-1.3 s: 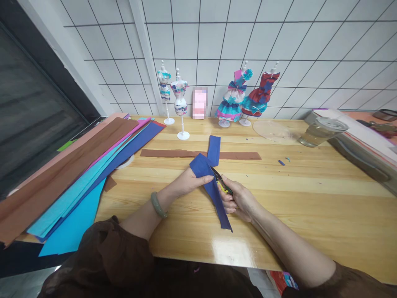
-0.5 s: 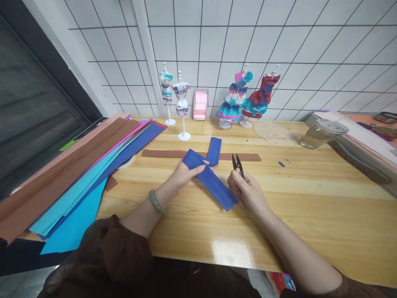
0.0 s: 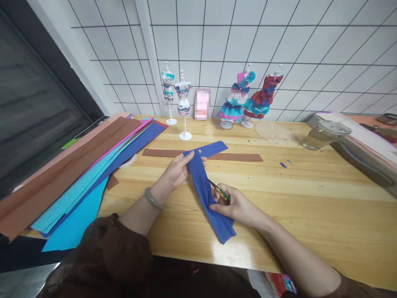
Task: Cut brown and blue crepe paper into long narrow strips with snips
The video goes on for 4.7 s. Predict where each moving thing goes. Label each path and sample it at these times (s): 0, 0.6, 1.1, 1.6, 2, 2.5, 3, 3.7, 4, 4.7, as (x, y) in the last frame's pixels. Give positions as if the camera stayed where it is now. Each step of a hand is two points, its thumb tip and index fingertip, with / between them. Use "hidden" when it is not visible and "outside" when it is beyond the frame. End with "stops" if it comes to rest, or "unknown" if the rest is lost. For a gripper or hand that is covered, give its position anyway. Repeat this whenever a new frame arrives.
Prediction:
blue crepe paper strip: (203, 186) (207, 181) (205, 181) (206, 180) (206, 181) (206, 181) (209, 184) (215, 188) stops
black and yellow snips: (220, 192) (226, 179) (223, 180) stops
left hand: (195, 154)/(201, 152) (205, 168)/(203, 169) (202, 162)/(202, 163) (205, 167)/(204, 164) (206, 168)/(205, 165) (205, 168)/(205, 164) (212, 176)/(211, 172) (217, 179)/(214, 172) stops
right hand: (211, 206)/(219, 201) (213, 192)/(223, 190) (217, 186)/(219, 192) (224, 176)/(221, 191) (223, 177)/(226, 191) (223, 178)/(225, 192) (225, 176)/(222, 194) (224, 175)/(217, 188) (224, 175)/(218, 191) (223, 175)/(223, 192)

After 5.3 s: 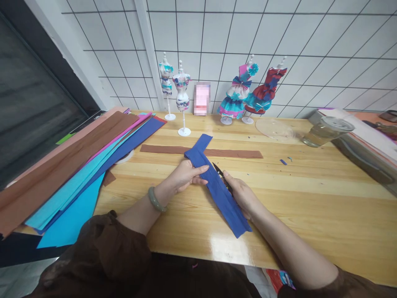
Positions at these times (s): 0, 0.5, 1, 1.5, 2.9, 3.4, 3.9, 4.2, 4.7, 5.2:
blue crepe paper strip: (214, 183) (215, 183) (216, 184) (215, 185) (219, 189) stops
left hand: (211, 169)/(210, 166) (213, 172)/(213, 168) (214, 173)/(213, 169) (206, 162)/(208, 162) (212, 170)/(213, 166) (203, 162)/(205, 159) (208, 165)/(209, 155) (210, 168)/(208, 152) (210, 169)/(206, 150) (212, 170)/(205, 149)
right hand: (223, 172)/(214, 186) (224, 171)/(214, 183) (224, 172)/(219, 188) (222, 173)/(214, 184) (223, 172)/(219, 186) (222, 172)/(224, 188) (224, 170)/(220, 186) stops

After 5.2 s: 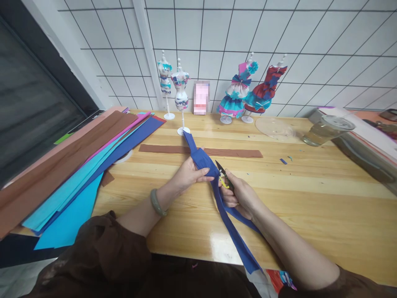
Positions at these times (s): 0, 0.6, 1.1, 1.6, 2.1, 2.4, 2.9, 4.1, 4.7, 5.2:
blue crepe paper strip: (216, 188) (215, 180) (215, 180) (213, 192) (213, 191) (212, 189) (212, 188) stops
left hand: (211, 170)/(204, 149) (213, 174)/(207, 150) (213, 175)/(211, 154) (199, 162)/(203, 163) (199, 157)/(200, 155) (204, 162)/(204, 160) (208, 167)/(209, 162) (210, 171)/(212, 162) (208, 165)/(210, 163) (208, 162)/(213, 165)

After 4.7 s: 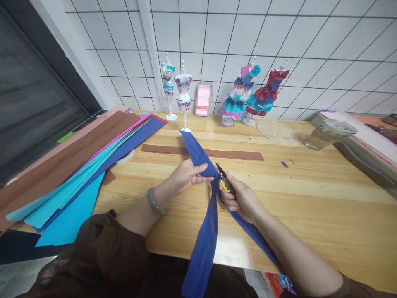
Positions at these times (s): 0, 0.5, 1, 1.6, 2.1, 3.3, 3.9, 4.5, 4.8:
left hand: (209, 166)/(212, 164) (210, 163)/(215, 167) (209, 163)/(217, 167) (211, 162)/(214, 172) (211, 163)/(215, 171) (213, 172)/(214, 162) (212, 172)/(213, 159) (202, 158)/(208, 163) (205, 165)/(205, 163)

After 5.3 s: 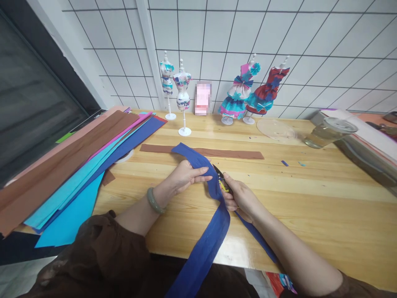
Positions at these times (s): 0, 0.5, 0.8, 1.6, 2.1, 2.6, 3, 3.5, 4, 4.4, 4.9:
left hand: (208, 170)/(210, 163) (209, 170)/(210, 161) (210, 170)/(211, 161) (213, 174)/(215, 162) (204, 159)/(208, 160) (208, 165)/(208, 161) (211, 169)/(214, 164) (212, 170)/(214, 163) (212, 171)/(214, 162) (206, 160)/(208, 160) (207, 163)/(209, 162)

